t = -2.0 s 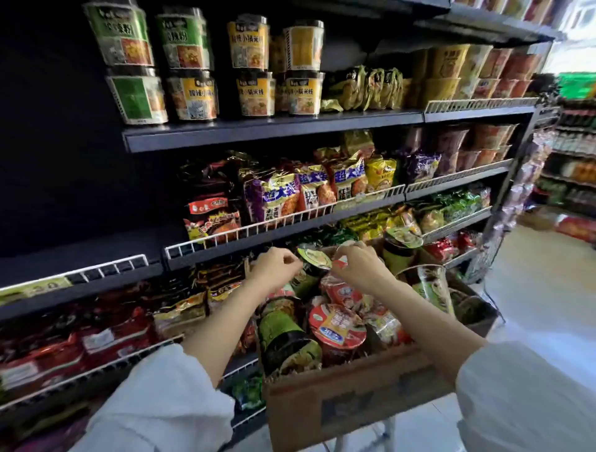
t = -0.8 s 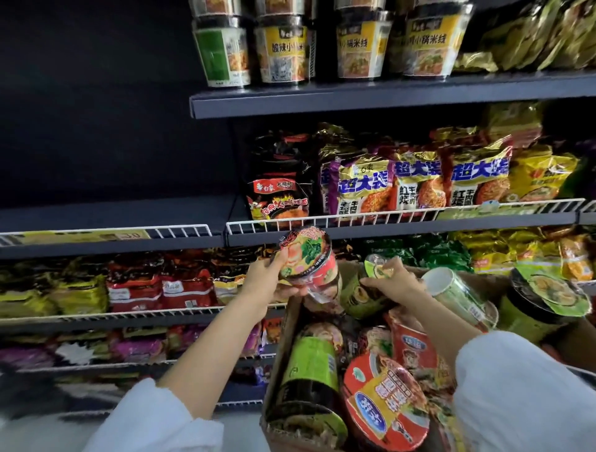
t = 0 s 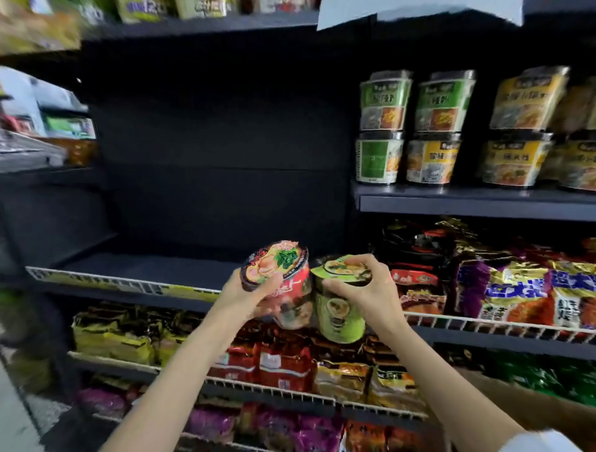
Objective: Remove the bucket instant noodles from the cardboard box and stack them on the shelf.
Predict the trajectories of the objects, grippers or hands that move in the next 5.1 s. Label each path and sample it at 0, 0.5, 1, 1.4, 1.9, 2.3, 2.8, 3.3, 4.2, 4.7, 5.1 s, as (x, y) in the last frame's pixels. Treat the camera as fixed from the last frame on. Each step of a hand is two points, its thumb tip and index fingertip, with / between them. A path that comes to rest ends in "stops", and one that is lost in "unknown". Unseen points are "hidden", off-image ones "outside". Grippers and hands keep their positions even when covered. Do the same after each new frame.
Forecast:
tall red noodle cup: (281, 283) (220, 225) (238, 215) (266, 206) (273, 212) (270, 210) stops
green noodle cup: (341, 300) (258, 241) (273, 241) (269, 250) (271, 250) (268, 247) stops
wide red noodle bucket: hidden hidden hidden hidden hidden hidden hidden hidden outside (587, 441) (426, 316)
wide red noodle bucket: outside outside outside outside outside outside outside outside outside outside (501, 317)
left hand: (288, 276)/(270, 270) (218, 215)/(199, 211) (238, 205)/(223, 202) (264, 198)/(248, 193) (272, 205)/(253, 196) (264, 207)/(247, 204) (271, 238)/(274, 243) (533, 434)/(525, 433) outside outside/(571, 432) (439, 321)/(421, 303)
right hand: (322, 283)/(342, 263) (244, 224)/(260, 214) (257, 238)/(276, 225) (257, 238)/(280, 227) (258, 239)/(282, 226) (263, 232)/(285, 215) (301, 243)/(298, 241) outside/(580, 446) outside outside (521, 305)/(561, 306)

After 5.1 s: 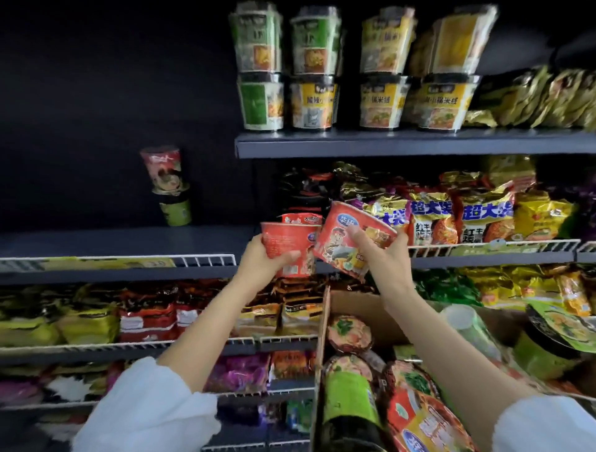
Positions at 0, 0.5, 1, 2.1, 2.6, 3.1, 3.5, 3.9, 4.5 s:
wide red noodle bucket: (290, 248) (152, 197) (182, 174) (222, 172) (224, 180) stops
wide red noodle bucket: (353, 240) (208, 202) (224, 193) (228, 209) stops
left hand: (300, 251)/(286, 237) (150, 195)/(136, 183) (185, 173)/(166, 154) (217, 174)/(207, 151) (215, 189)/(203, 161) (185, 183)/(191, 182) (227, 231)/(235, 232) (384, 311)/(386, 313) (437, 383)/(404, 349)
right hand: (353, 226)/(392, 224) (196, 189)/(234, 186) (206, 191)/(233, 179) (218, 185)/(236, 165) (218, 197)/(238, 179) (221, 189)/(225, 179) (264, 235)/(265, 229) (433, 345)/(435, 342) (455, 379)/(467, 363)

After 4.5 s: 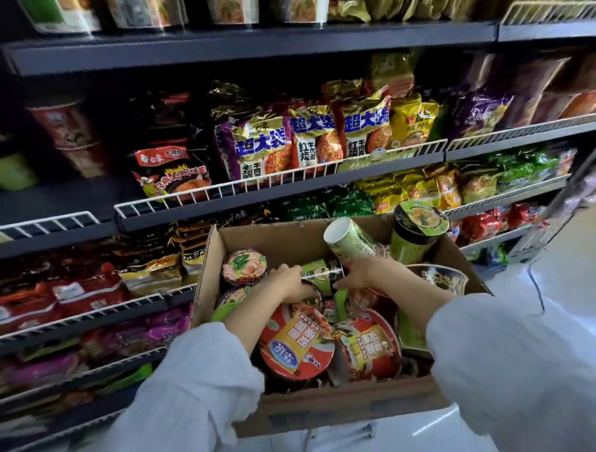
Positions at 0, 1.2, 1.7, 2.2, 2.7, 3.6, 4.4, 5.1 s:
wide red noodle bucket: (296, 341) (303, 348) (294, 325) (191, 249) outside outside (46, 139) (43, 139)
wide red noodle bucket: (365, 298) (325, 281) (339, 278) (273, 253) (37, 216) (73, 174) (74, 181) (74, 181)
left hand: (320, 293)/(297, 270) (307, 389)/(308, 307) (312, 340)/(279, 280) (198, 251)/(154, 219) outside outside (32, 129)/(26, 105) (13, 156)/(24, 158)
right hand: (334, 285)/(349, 269) (321, 306)/(316, 255) (329, 308)/(333, 256) (252, 279)/(268, 225) outside/(22, 184) (35, 181)/(72, 153) (37, 152)/(63, 125) (75, 160)/(76, 153)

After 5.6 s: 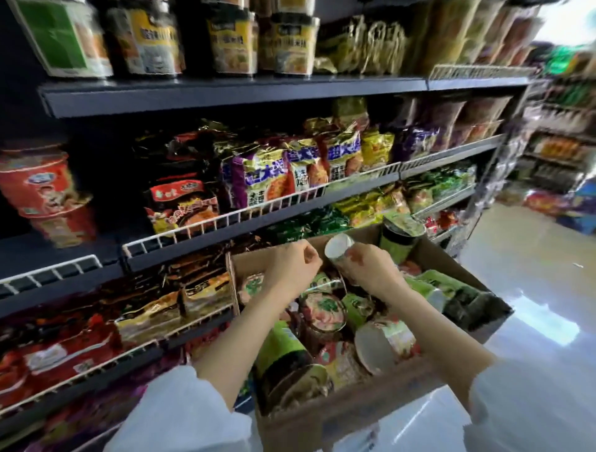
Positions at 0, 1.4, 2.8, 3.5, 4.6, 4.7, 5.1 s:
red and pale green noodle cup: (343, 252) (319, 244) outside outside outside stops
green and black noodle cup: (421, 292) (389, 236) outside outside stops
left hand: (317, 255)/(317, 258) (337, 246)/(312, 257) outside outside outside (40, 254)/(45, 257) (300, 279)/(299, 280)
right hand: (344, 259)/(347, 256) (370, 223)/(383, 196) outside outside (29, 234)/(15, 236) (99, 243)/(89, 249) (320, 277)/(315, 285)

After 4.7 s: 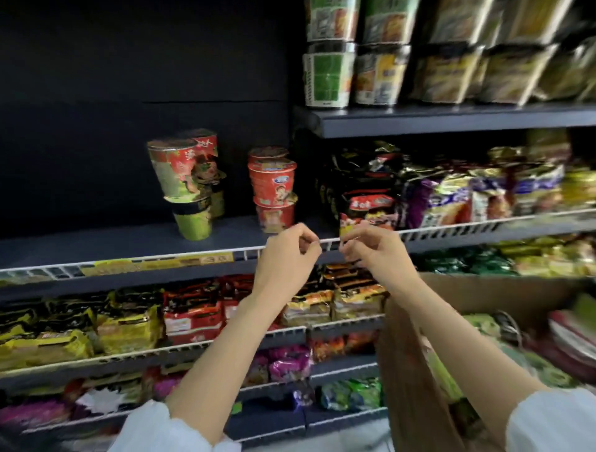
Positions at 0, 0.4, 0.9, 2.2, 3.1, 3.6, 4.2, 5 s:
tall red noodle cup: hidden hidden (508, 352) (538, 328) (458, 284) (202, 238) (172, 191) (166, 202)
tall red noodle cup: (498, 365) (498, 365) (502, 365) (527, 307) (421, 273) (263, 244) (230, 188) (235, 199)
left hand: (317, 239)/(320, 242) (525, 321)/(517, 321) (511, 371)/(480, 337) (519, 337)/(475, 290) (434, 270)/(378, 234) (230, 222)/(207, 197) (203, 180)/(191, 170) (198, 192)/(191, 184)
right hand: (348, 240)/(340, 243) (542, 326)/(538, 332) (530, 375)/(513, 329) (541, 318)/(541, 273) (431, 279)/(422, 234) (245, 247)/(263, 209) (208, 184)/(220, 165) (238, 199)/(225, 182)

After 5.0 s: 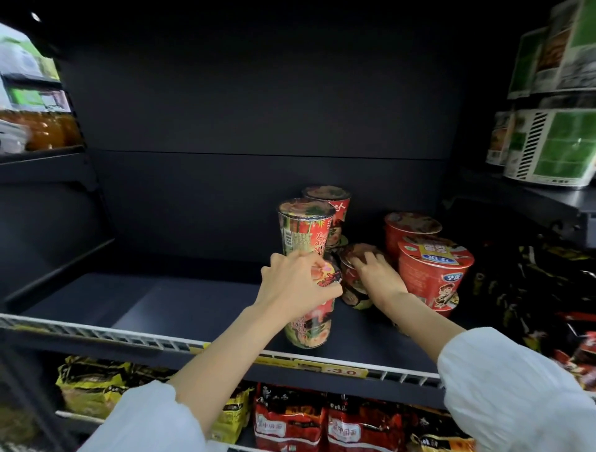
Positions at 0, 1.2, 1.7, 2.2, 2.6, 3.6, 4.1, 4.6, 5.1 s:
tall red noodle cup: (311, 308) (365, 291) (376, 219) (369, 218) (373, 218) outside hidden hidden hidden
left hand: (339, 282)/(326, 263) (381, 244)/(369, 234) (358, 192)/(341, 174) (350, 209)/(339, 192) (348, 204)/(340, 188) unknown
right hand: (368, 280)/(352, 253) (356, 293)/(352, 223) (360, 221)/(378, 196) (365, 211)/(377, 185) (371, 211)/(371, 189) unknown

